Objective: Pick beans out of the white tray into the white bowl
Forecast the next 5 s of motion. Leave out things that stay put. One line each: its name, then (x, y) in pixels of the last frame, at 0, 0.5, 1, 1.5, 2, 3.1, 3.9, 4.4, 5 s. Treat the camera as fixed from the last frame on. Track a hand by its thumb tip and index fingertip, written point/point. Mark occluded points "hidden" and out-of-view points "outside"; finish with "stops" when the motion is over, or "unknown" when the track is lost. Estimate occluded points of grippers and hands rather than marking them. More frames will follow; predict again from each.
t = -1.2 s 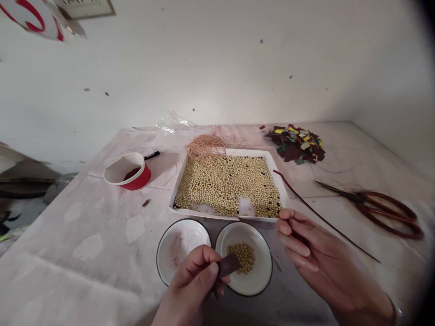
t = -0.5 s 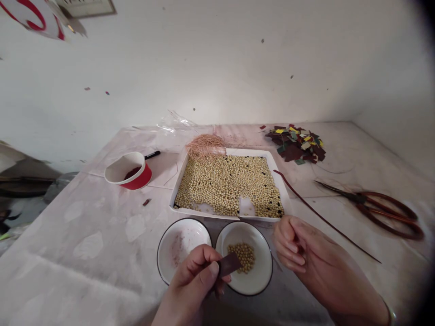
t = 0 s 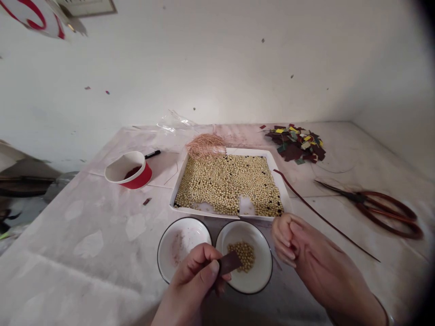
small dark brown fabric piece: (229, 263) (229, 262) (230, 264) (232, 267) (230, 274) (234, 277) (233, 276) stops
left hand: (219, 260)/(222, 271) (219, 259)/(223, 270) (219, 261)/(224, 272) (225, 267)/(226, 278) (226, 273)/(223, 284) (235, 279)/(229, 292) (234, 279)/(228, 291) (231, 278)/(230, 290) (234, 279)/(232, 291)
right hand: (288, 221)/(292, 248) (287, 229)/(283, 253) (281, 244)/(282, 267) (257, 284)/(239, 267) (242, 281)/(227, 256) (238, 274)/(222, 268) (242, 278)/(221, 266) (240, 275)/(232, 273) (243, 283)/(241, 289)

